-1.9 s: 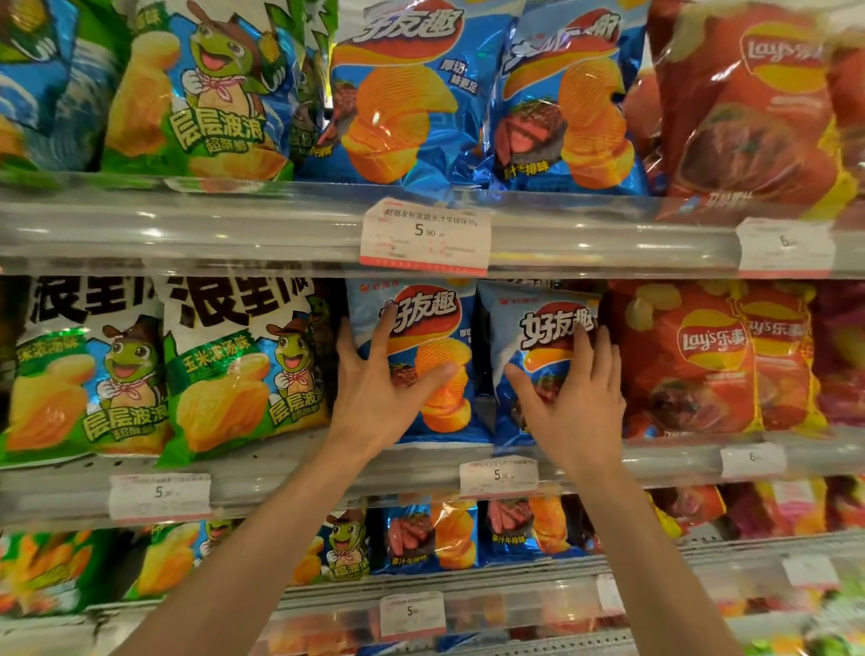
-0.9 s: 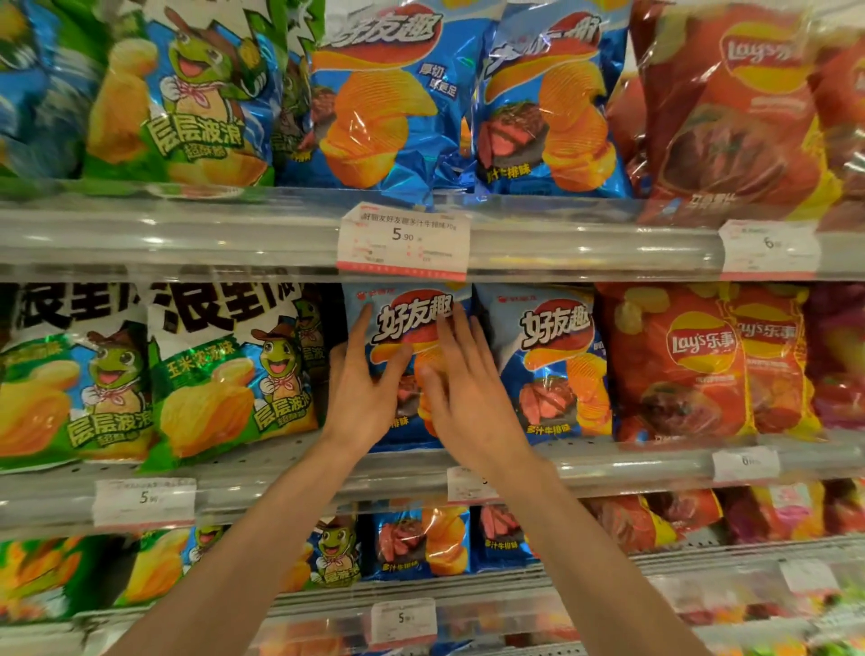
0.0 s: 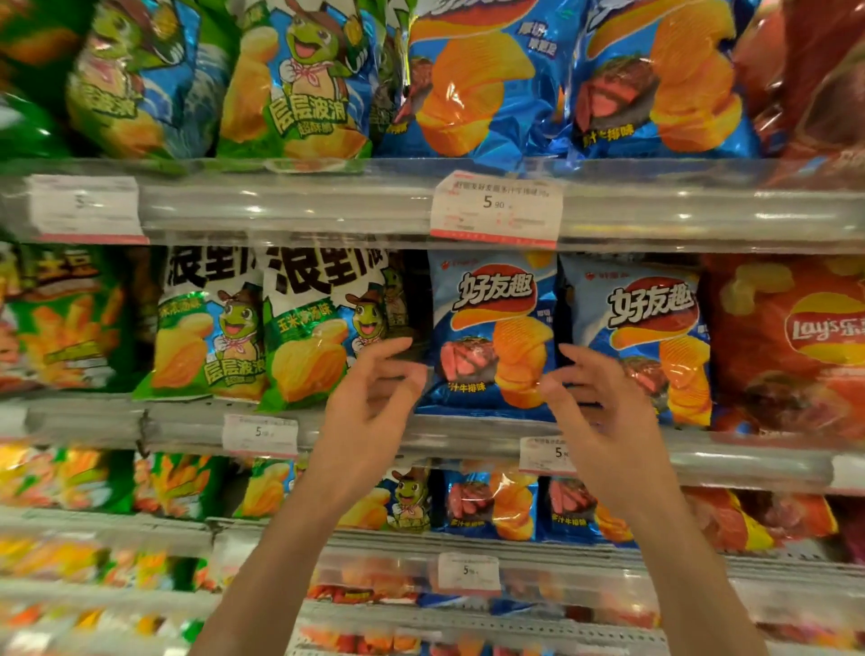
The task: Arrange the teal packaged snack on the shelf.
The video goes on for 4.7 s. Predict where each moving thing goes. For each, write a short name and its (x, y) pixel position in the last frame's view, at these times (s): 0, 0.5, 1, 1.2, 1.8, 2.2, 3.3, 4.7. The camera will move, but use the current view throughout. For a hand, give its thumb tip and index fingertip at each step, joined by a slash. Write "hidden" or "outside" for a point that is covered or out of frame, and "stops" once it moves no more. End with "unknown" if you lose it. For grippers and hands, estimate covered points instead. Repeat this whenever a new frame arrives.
teal and green frog snack bag: (324, 325) (324, 325) (324, 325) (325, 322) (366, 325) (374, 329) (364, 332) (351, 331)
left hand: (419, 375)/(415, 343) (308, 413)/(317, 389) (225, 376)/(220, 329) (263, 336)/(246, 283) (311, 283)/(274, 254) (319, 265)/(322, 274) (330, 280)/(286, 255) (230, 399)/(237, 379)
right hand: (546, 384)/(555, 348) (500, 440)/(496, 422) (377, 414)/(382, 400) (359, 330)/(388, 317) (359, 291)/(370, 302) (367, 290)/(395, 289) (374, 284)/(400, 260) (386, 416)/(396, 403)

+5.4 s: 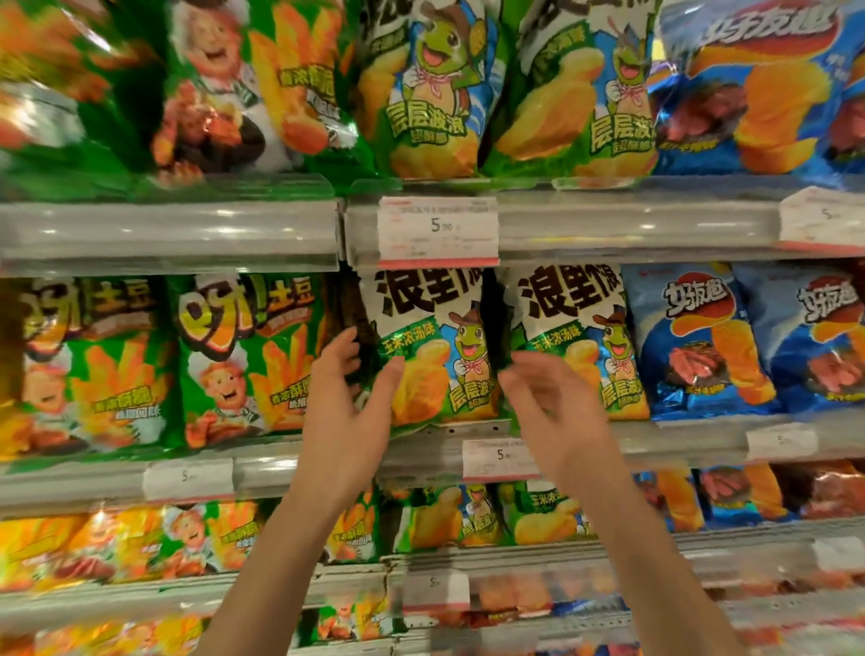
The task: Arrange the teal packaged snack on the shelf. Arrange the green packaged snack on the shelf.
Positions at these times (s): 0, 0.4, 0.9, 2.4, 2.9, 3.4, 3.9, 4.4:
green chef potato stick bag: (251, 360) (251, 360) (251, 360) (251, 360) (251, 360) (251, 360) (251, 360) (276, 352)
left hand: (396, 358)/(358, 323) (409, 298)/(373, 294) (402, 298)/(372, 297) (472, 362)/(414, 287) (331, 426)/(334, 398) (211, 451)/(214, 433) (179, 371)/(154, 336) (223, 301)/(190, 300)
right hand: (501, 376)/(507, 356) (447, 297)/(457, 295) (444, 297)/(474, 298) (544, 334)/(588, 295) (473, 449)/(476, 428) (412, 474)/(413, 445) (341, 390)/(362, 361) (291, 302)/(317, 308)

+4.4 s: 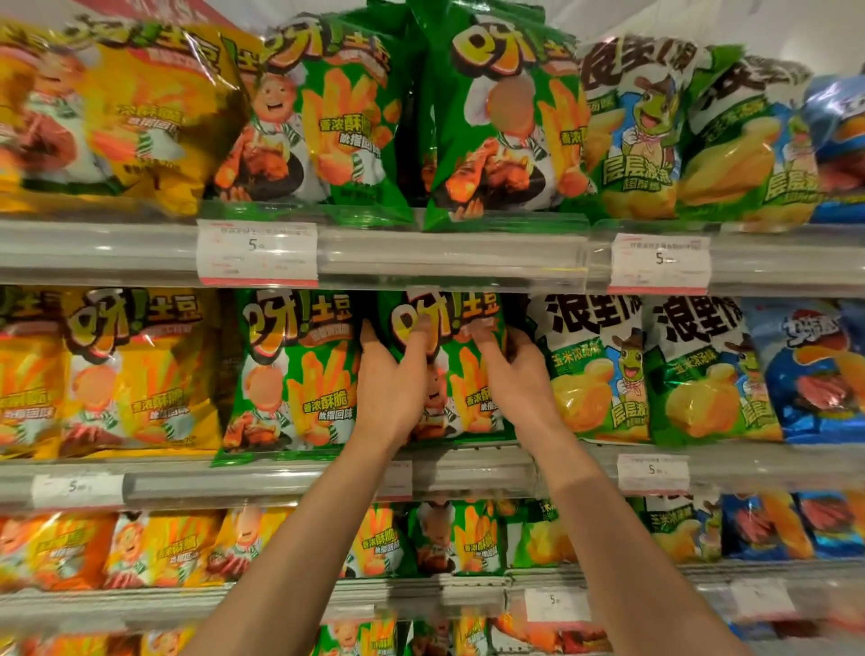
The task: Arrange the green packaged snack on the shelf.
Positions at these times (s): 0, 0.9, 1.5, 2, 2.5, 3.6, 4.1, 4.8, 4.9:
green chef potato stick bag: (441, 365) (459, 369) stops
green chef potato stick bag: (293, 372) (293, 372) (293, 372) (293, 372) (293, 372) (318, 370) (325, 370) (310, 370) (313, 371)
left hand: (423, 317)/(368, 315) (424, 309)/(414, 324) (431, 340)/(403, 319) (410, 463)/(409, 445) (305, 462)/(318, 459) (270, 320)/(254, 319) (274, 310)/(272, 313) (271, 348)/(251, 294) (281, 353)/(275, 301)
right hand: (475, 320)/(478, 327) (499, 322)/(514, 320) (496, 357)/(520, 329) (531, 469)/(526, 447) (471, 484)/(469, 469) (325, 317)/(363, 317) (342, 319)/(378, 324) (323, 347)/(367, 295) (328, 361)/(359, 308)

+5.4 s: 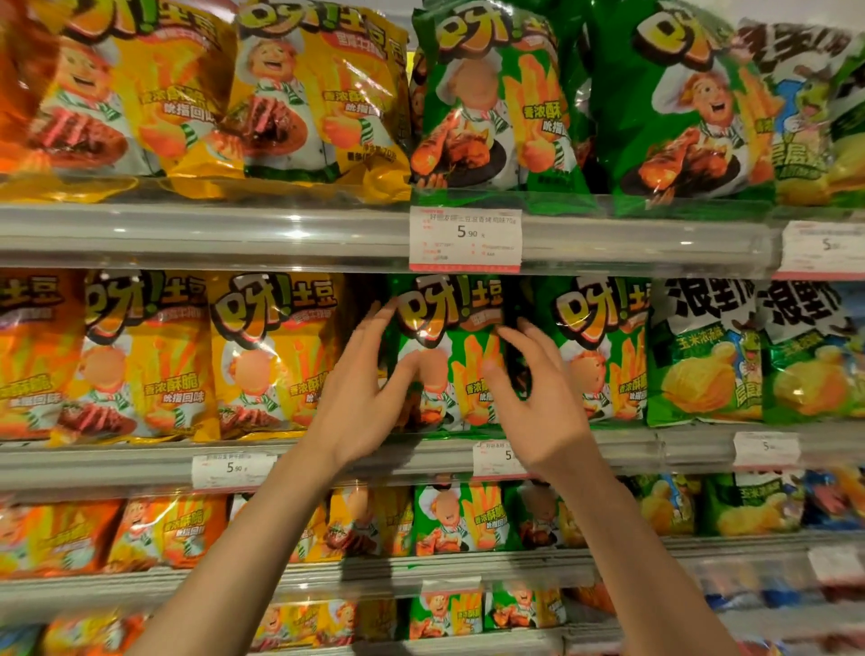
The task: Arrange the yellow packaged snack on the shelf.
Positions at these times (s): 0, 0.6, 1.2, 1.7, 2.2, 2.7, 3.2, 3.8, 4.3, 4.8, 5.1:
yellow chef potato stick bag: (277, 354) (277, 354) (283, 352) (304, 354) (318, 360) (309, 358) (317, 359) (312, 356) (297, 356) (290, 356) (290, 356)
left hand: (417, 347)/(397, 297) (266, 475)/(279, 461) (229, 361)/(212, 332) (259, 336)/(219, 295) (264, 298)/(256, 296) (265, 314)/(224, 281) (276, 308)/(262, 273) (287, 327)/(238, 285) (260, 357)/(241, 312) (130, 444)/(143, 429) (42, 426)/(63, 415)
right hand: (490, 359)/(500, 324) (437, 500)/(434, 480) (337, 399)/(336, 386) (305, 320)/(345, 311) (318, 306)/(365, 306) (320, 310)/(373, 289) (336, 318)/(358, 300) (315, 334)/(362, 309) (316, 376)/(356, 334) (321, 464)/(324, 451) (253, 463)/(268, 444)

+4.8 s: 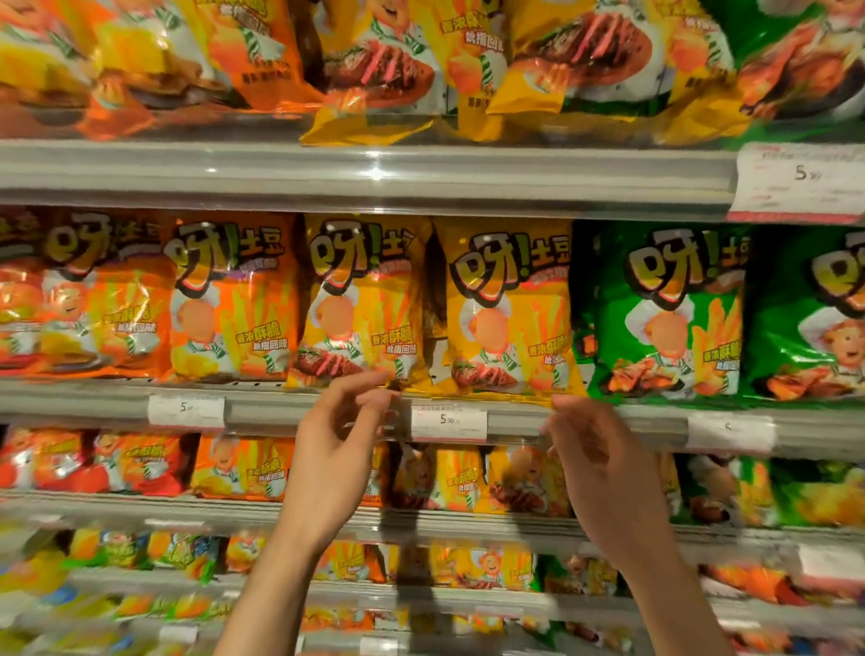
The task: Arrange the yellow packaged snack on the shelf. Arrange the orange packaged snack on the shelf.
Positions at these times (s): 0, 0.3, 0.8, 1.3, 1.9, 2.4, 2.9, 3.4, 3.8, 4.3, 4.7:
left hand: (382, 390)/(389, 377) (305, 368)/(318, 359) (335, 269)/(295, 246) (340, 257)/(314, 255) (344, 261)/(315, 259) (378, 300)/(317, 245) (389, 302)/(329, 252) (295, 331)/(285, 285) (138, 393)/(145, 376) (154, 334)/(151, 301) (193, 286)/(164, 247)
right hand: (553, 423)/(548, 410) (496, 416)/(496, 399) (371, 268)/(427, 258) (394, 256)/(442, 245) (384, 264)/(445, 267) (466, 303)/(539, 271) (471, 318)/(540, 282) (409, 355)/(447, 321) (309, 444)/(324, 426) (256, 348)/(271, 327) (232, 264)/(305, 254)

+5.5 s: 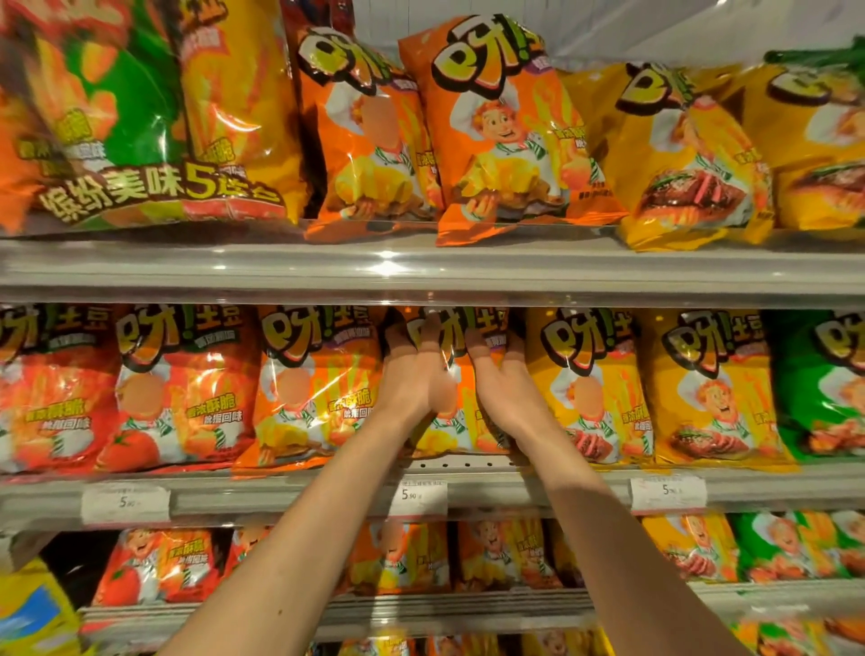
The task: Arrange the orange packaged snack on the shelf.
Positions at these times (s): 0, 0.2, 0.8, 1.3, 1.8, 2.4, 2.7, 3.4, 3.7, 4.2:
orange chef potato stick bag: (316, 387) (316, 387) (316, 387) (316, 387) (316, 387) (316, 387) (316, 387) (328, 384) (325, 385) (335, 384)
right hand: (475, 334)/(502, 338) (475, 339)/(511, 344) (477, 341)/(522, 332) (548, 382)/(595, 343) (555, 385)/(594, 340) (509, 490)/(497, 487) (451, 495)/(437, 495) (345, 346)/(392, 332) (343, 349)/(380, 328) (362, 320)/(393, 324)

